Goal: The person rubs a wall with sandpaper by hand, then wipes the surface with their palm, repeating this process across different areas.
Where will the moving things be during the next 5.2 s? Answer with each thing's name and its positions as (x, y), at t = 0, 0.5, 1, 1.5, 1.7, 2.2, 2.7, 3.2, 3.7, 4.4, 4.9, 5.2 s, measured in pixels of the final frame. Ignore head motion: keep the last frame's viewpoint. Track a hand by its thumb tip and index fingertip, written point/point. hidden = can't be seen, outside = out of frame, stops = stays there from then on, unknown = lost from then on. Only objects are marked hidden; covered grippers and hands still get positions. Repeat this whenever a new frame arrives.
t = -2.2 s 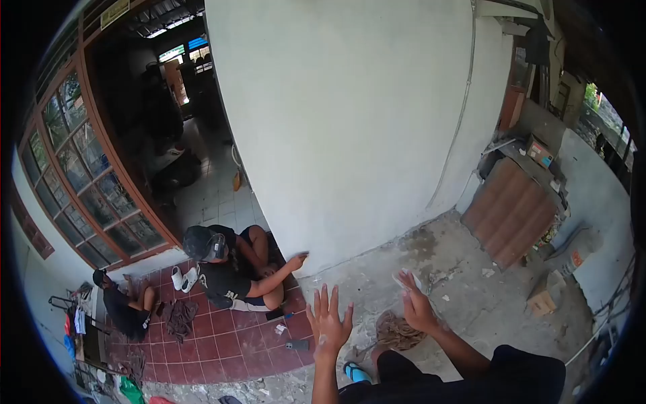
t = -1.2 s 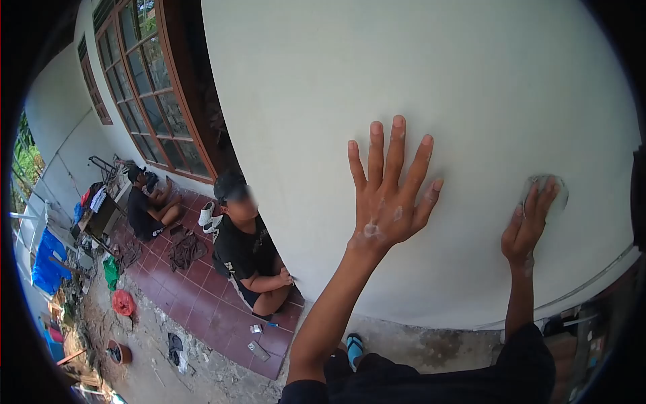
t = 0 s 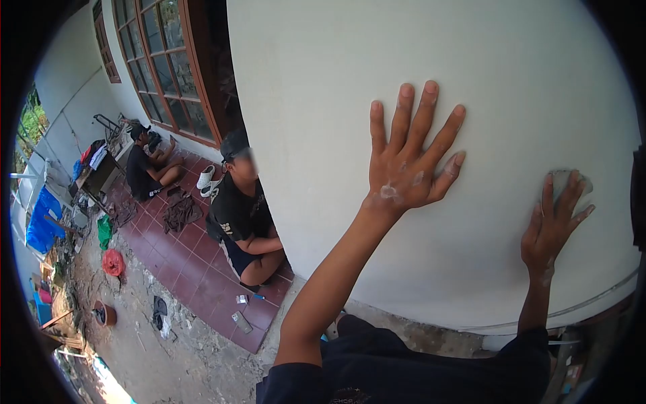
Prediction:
gray sandpaper piece: (568, 185) (630, 153) (620, 175) (607, 155) (619, 170) (594, 178) (599, 174) (595, 186) (605, 174) (598, 163) (590, 166) (577, 174)
left hand: (455, 152)/(453, 107) (459, 157)/(457, 108) (465, 168)/(457, 110) (464, 169)/(459, 109) (465, 173)/(459, 114) (465, 169)/(455, 111) (466, 166)/(456, 108) (465, 163)/(463, 107) (461, 163)/(459, 103) (467, 169)/(467, 114) stops
right hand: (545, 206)/(549, 172) (614, 167)/(623, 135) (614, 184)/(628, 162) (595, 167)/(608, 138) (607, 174)/(622, 153) (578, 186)/(595, 159) (581, 185)/(598, 160) (576, 191)/(594, 167) (589, 179)/(607, 155) (586, 174)/(600, 144) (570, 172)/(589, 143) (560, 178)/(577, 145)

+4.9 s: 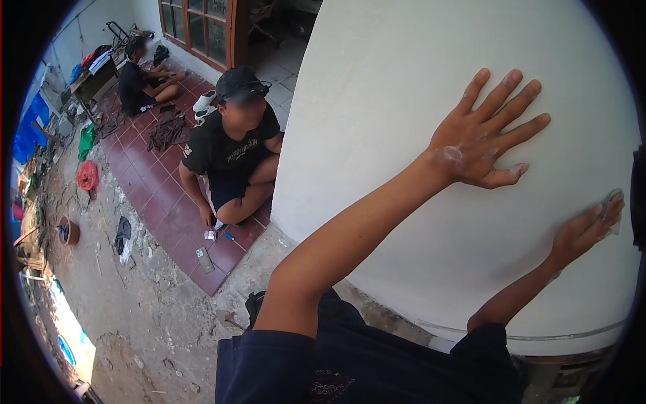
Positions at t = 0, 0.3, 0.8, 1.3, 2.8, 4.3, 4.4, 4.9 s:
gray sandpaper piece: (613, 210) (602, 211) (616, 195) (613, 205) (618, 229) (597, 213) (598, 213) (585, 195)
right hand: (598, 207)/(616, 192) (590, 208)/(607, 189) (600, 201)/(619, 183) (600, 207)/(618, 188) (604, 226)/(619, 218) (577, 215)/(594, 197) (577, 214)/(595, 197) (562, 203)/(582, 178)

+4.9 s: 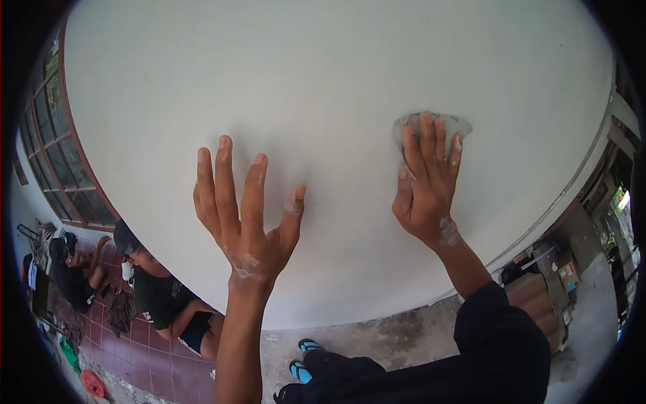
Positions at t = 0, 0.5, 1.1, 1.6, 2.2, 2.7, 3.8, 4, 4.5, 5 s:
gray sandpaper piece: (430, 133) (454, 134) (420, 156) (426, 129) (428, 182) (463, 168) (488, 223) (386, 309) outside hidden
left hand: (285, 179)/(257, 154) (315, 144)/(268, 87) (305, 145)/(242, 95) (305, 147)/(242, 98) (308, 144)/(249, 95) (309, 145)/(254, 91) (402, 261)/(394, 244) (369, 308)/(367, 303) (419, 312)/(414, 294) (287, 337)/(243, 325)
right hand: (410, 165)/(410, 122) (432, 167)/(441, 126) (402, 187)/(403, 148) (402, 165)/(406, 124) (403, 205)/(410, 173) (442, 191)/(452, 157) (493, 238)/(488, 226) (407, 306)/(399, 298) outside unknown

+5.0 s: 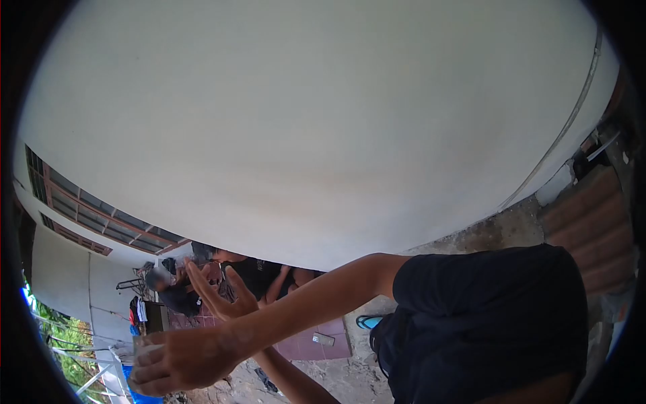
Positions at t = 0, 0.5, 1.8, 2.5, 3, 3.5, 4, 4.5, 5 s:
gray sandpaper piece: (128, 352) (374, 74) (415, 0) (406, 8) (398, 14) (400, 35) outside outside outside
left hand: (224, 271)/(190, 265) (237, 308)/(209, 313) (273, 118)/(223, 101) (285, 130)/(229, 99) stops
right hand: (191, 401)/(166, 403) (375, 121)/(351, 103) (396, 42)/(384, 5) unknown

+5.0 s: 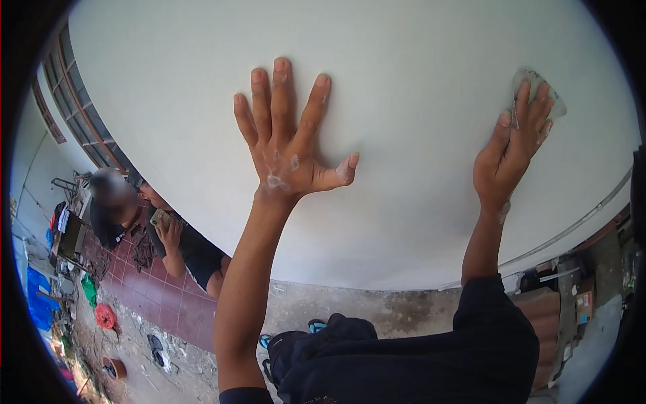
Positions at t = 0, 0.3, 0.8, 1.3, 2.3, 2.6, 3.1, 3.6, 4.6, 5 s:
gray sandpaper piece: (536, 97) (534, 104) (529, 88) (506, 117) (273, 321) (369, 217) (512, 155) (512, 155) (502, 150) (507, 152)
right hand: (505, 119)/(522, 85) (504, 127)/(519, 93) (501, 115)/(515, 77) (477, 144)/(487, 109) (316, 333)/(288, 327) (390, 258)/(384, 234) (487, 172)/(506, 146) (484, 171)/(502, 146) (469, 169)/(484, 140) (476, 170)/(492, 141)

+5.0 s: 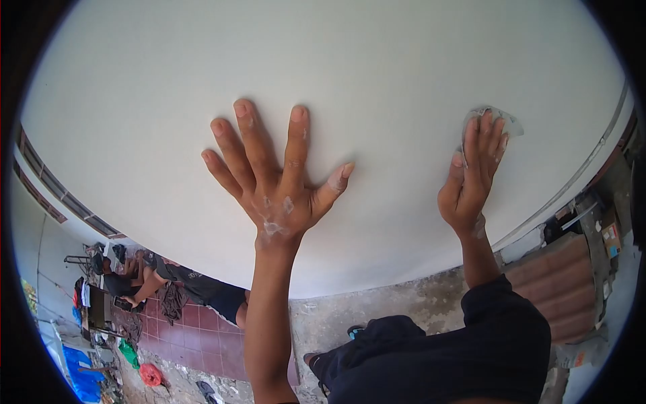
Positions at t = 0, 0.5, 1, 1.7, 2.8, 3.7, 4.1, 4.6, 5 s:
gray sandpaper piece: (492, 125) (490, 119) (500, 99) (494, 114) (500, 58) (502, 84) (500, 69) (480, 114) (489, 96)
right hand: (461, 155)/(470, 117) (459, 148)/(471, 109) (471, 130)/(479, 90) (463, 141)/(471, 105) (473, 93)/(478, 47) (472, 118)/(477, 74) (470, 110)/(474, 63) (450, 137)/(451, 99) (458, 129)/(461, 87)

